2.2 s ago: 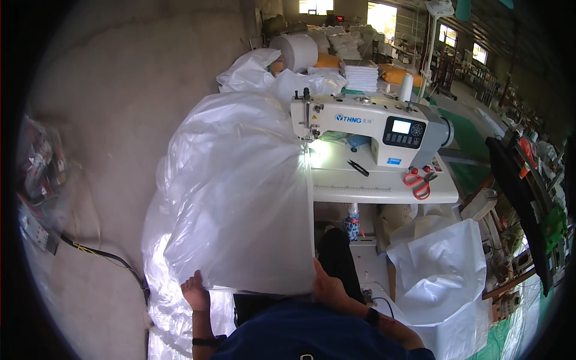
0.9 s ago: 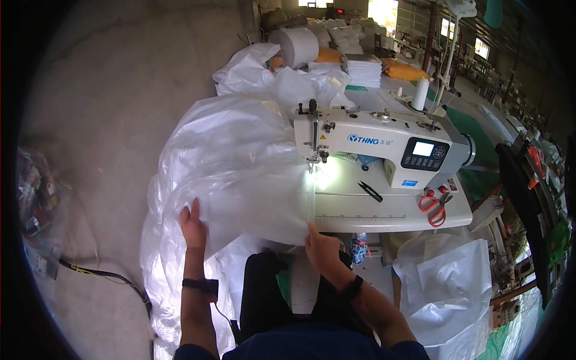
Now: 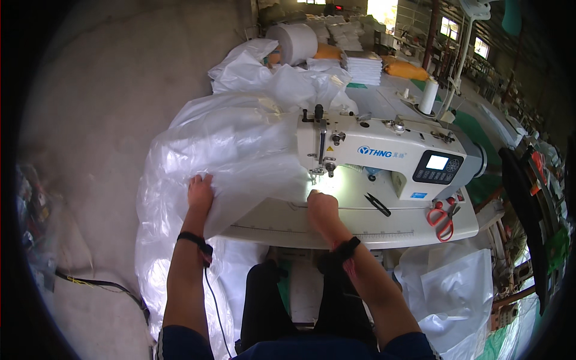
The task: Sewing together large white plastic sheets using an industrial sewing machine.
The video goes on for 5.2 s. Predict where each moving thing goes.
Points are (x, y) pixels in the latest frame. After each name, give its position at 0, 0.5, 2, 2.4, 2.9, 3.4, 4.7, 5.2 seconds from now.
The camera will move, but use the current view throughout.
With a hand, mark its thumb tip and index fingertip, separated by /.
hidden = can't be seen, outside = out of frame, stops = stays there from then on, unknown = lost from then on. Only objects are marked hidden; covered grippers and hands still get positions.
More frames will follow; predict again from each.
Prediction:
large translucent white plastic sheet: (216, 175) (216, 186) (218, 178) (217, 180) (216, 180) (212, 180) (219, 214) (218, 249)
left hand: (209, 189)/(210, 177) (302, 199)/(312, 191) (304, 187)/(302, 186) (303, 198)/(310, 193) (299, 190)/(307, 184) (283, 184)/(285, 179) (230, 193)/(219, 181) (168, 212)/(164, 199)
right hand: (312, 201)/(315, 197) (319, 207)/(318, 202) (315, 188)/(319, 195) (321, 185)/(321, 187) (323, 199)/(317, 189) (324, 198)/(320, 188) (317, 305)/(313, 301) (286, 281)/(278, 286)

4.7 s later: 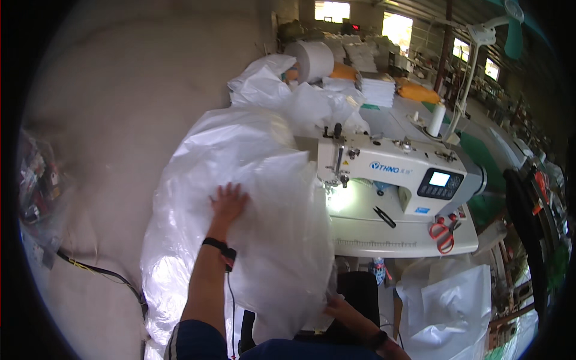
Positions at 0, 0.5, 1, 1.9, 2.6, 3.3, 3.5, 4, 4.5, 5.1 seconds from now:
large translucent white plastic sheet: (236, 216) (232, 248) (230, 249) (233, 238) (237, 251) (231, 250) (233, 248) (233, 246) (237, 237) (241, 223)
left hand: (247, 198)/(237, 186) (186, 209)/(183, 196) (307, 223)/(316, 218) (274, 248)/(270, 234) (248, 213)/(245, 201) (308, 276)/(306, 274) (320, 281)/(319, 278) (311, 236)/(322, 231) (245, 220)/(239, 205) (251, 186)/(243, 176)
right hand: (322, 308)/(318, 306) (295, 283)/(287, 288) (310, 262)/(313, 253) (323, 234)/(327, 226) (302, 337)/(298, 333) (319, 263)/(322, 258) (322, 250)/(326, 247) (325, 258)/(327, 244) (325, 232)/(329, 220) (319, 245)/(325, 241)

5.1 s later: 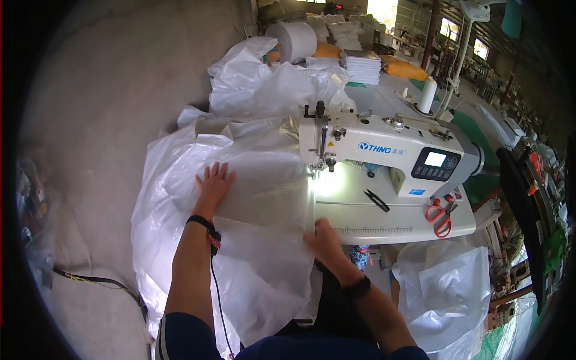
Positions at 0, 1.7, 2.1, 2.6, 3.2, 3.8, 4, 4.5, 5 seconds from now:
large translucent white plastic sheet: (225, 216) (219, 243) (221, 239) (220, 229) (223, 210) (216, 226) (216, 230) (222, 233) (229, 223)
left hand: (232, 175)/(224, 165) (285, 274)/(286, 269) (303, 302)/(298, 301) (236, 244)/(227, 230) (234, 200)/(227, 186) (275, 238)/(271, 232) (283, 263)/(279, 256) (284, 271)/(280, 278) (214, 218)/(206, 203)
right hand: (308, 234)/(314, 229) (308, 272)/(307, 271) (307, 261)/(312, 246) (306, 245)/(311, 228) (314, 202)/(316, 198) (324, 283)/(322, 280) (321, 293)/(317, 290) (306, 254)/(300, 255) (336, 317)/(339, 317)

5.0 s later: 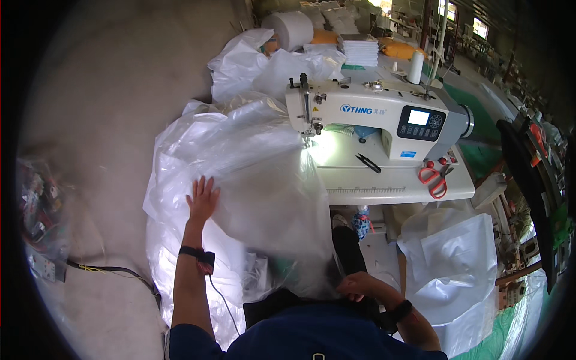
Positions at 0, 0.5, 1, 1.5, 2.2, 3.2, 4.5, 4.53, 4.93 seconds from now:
large translucent white plastic sheet: (232, 193) (235, 180) (233, 191) (233, 204) (229, 203) (222, 189) (218, 166) stops
left hand: (219, 192)/(211, 179) (211, 170)/(205, 161) (298, 250)/(291, 235) (313, 267)/(309, 261) (294, 278)/(294, 263) (185, 238)/(182, 235) (200, 171)/(202, 175) (197, 170)/(199, 174) (230, 223)/(224, 227)
right hand: (337, 282)/(341, 284) (323, 236)/(317, 235) (323, 257)/(318, 253) (321, 263)/(314, 254) (331, 256)/(321, 250) (312, 248)/(314, 227) (311, 162)/(315, 160) (312, 161)/(316, 160) (313, 161)/(312, 169)

